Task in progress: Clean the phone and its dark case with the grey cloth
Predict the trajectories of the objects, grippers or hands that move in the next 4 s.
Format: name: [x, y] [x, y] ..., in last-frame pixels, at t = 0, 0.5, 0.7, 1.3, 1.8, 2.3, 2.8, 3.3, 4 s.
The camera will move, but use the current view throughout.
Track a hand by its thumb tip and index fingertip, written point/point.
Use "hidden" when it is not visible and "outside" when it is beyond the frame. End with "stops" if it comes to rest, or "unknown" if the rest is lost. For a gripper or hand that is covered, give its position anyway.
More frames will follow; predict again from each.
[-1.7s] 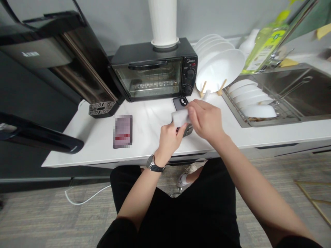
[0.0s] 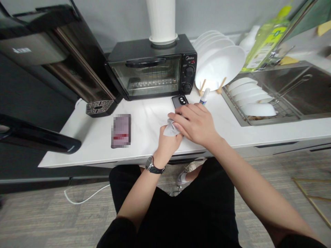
black-screen smartphone: hidden hidden [184, 127] [190, 131] [195, 130] [195, 130] [188, 130] stops
grey cleaning cloth: [172, 129] [171, 127] [177, 121] [208, 119] [173, 134] [164, 134] [184, 126] [200, 125] [196, 125]
left hand: [180, 125]/[182, 130] [181, 125]/[183, 124] [184, 129]/[183, 129] [182, 136]/[178, 141] [176, 137]/[176, 143] [174, 137]/[176, 143] [179, 136]/[177, 142] [182, 136]/[180, 138] [182, 136]/[178, 140]
right hand: [173, 123]/[171, 119] [172, 122]/[171, 116] [180, 117]/[188, 122] [218, 115]/[214, 128] [176, 136]/[175, 127] [167, 141]/[162, 129] [186, 128]/[182, 122] [206, 119]/[202, 122] [201, 119]/[197, 125]

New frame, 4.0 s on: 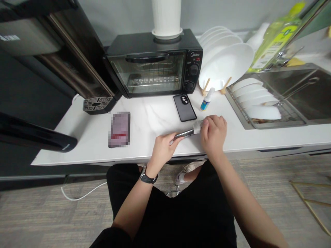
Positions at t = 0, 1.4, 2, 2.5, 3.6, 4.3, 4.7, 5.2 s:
black-screen smartphone: [190, 132] [197, 131] [198, 129] [188, 132] [192, 133] [193, 127] [192, 125] [192, 124]
grey cleaning cloth: [198, 126] [170, 138] [173, 136] [196, 129] [199, 129] [203, 124] [176, 125] [202, 117]
left hand: [183, 137]/[179, 142] [175, 138]/[176, 144] [177, 137]/[175, 146] [183, 138]/[180, 140] [183, 139]/[183, 139] [198, 125]/[192, 124] [184, 124]/[185, 128] [194, 124]/[195, 128]
right hand: [204, 121]/[199, 126] [171, 142]/[168, 130] [174, 140]/[172, 127] [203, 122]/[197, 126] [200, 126]/[198, 131] [219, 119]/[197, 118] [180, 123]/[176, 122] [197, 114]/[196, 114]

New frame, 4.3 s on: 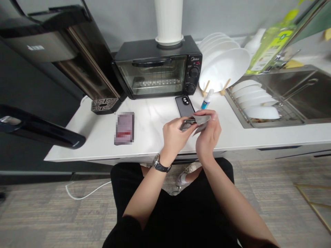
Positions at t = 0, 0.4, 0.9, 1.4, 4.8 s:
grey cleaning cloth: [202, 121] [177, 123] [201, 115] [182, 123] [182, 122]
left hand: [198, 123]/[193, 122] [185, 123]/[186, 127] [194, 122]/[195, 126] unknown
right hand: [216, 116]/[197, 116] [181, 120]/[178, 120] [196, 112]/[196, 112] [187, 122]/[183, 118] [191, 118]/[185, 108]

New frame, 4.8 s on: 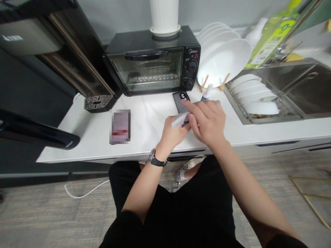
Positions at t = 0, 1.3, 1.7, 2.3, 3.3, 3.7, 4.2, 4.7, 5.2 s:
black-screen smartphone: [187, 122] [189, 123] hidden hidden [195, 133] [195, 133] [193, 131] [191, 132] [187, 132]
grey cleaning cloth: [180, 120] [187, 115] [170, 125] [173, 123] [207, 126] [221, 132] [218, 116] [182, 128] [200, 131]
right hand: [190, 116]/[183, 105] [194, 109]/[188, 104] [174, 122]/[167, 112] [177, 122]/[175, 115] [221, 122]/[208, 128] [232, 124]/[226, 122] [212, 123]/[213, 111] [171, 147]/[176, 127] [195, 144]/[199, 127]

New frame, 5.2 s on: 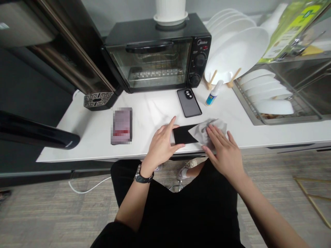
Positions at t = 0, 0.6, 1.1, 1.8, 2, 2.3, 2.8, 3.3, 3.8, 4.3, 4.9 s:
grey cleaning cloth: [208, 132] [184, 130] [208, 128] [190, 137] [202, 135] [210, 127] [186, 137] [212, 126] [185, 134] [210, 127] [188, 137]
left hand: [183, 145]/[177, 117] [176, 144]/[173, 117] [183, 145]/[179, 117] [176, 144]/[177, 117] [182, 145]/[178, 117] [183, 145]/[179, 118] [175, 144]/[177, 118] [183, 144]/[179, 118] [173, 144]/[176, 118] [182, 145]/[178, 118] [177, 143]/[177, 119]
right hand: [202, 146]/[207, 127] [167, 158]/[175, 134] [204, 141]/[206, 125] [183, 161]/[183, 140] [200, 152]/[201, 134] [194, 138]/[203, 123] [175, 159]/[176, 142] [206, 138]/[211, 125] [171, 157]/[175, 139] [207, 139]/[208, 126] [182, 158]/[182, 142]

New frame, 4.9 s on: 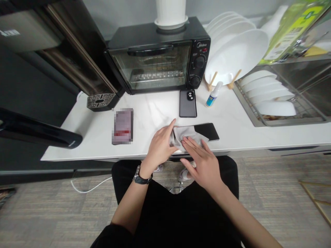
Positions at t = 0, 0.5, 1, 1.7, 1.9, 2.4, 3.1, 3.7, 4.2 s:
grey cleaning cloth: [187, 138] [201, 128] [185, 139] [188, 131] [184, 136] [205, 127] [199, 137] [182, 131] [204, 135]
right hand: [182, 158]/[181, 142] [191, 136]/[198, 123] [180, 159]/[180, 143] [173, 148]/[180, 129] [175, 160]/[177, 142] [201, 135]/[205, 124] [199, 152]/[197, 139] [170, 147]/[176, 131] [206, 146]/[203, 133]

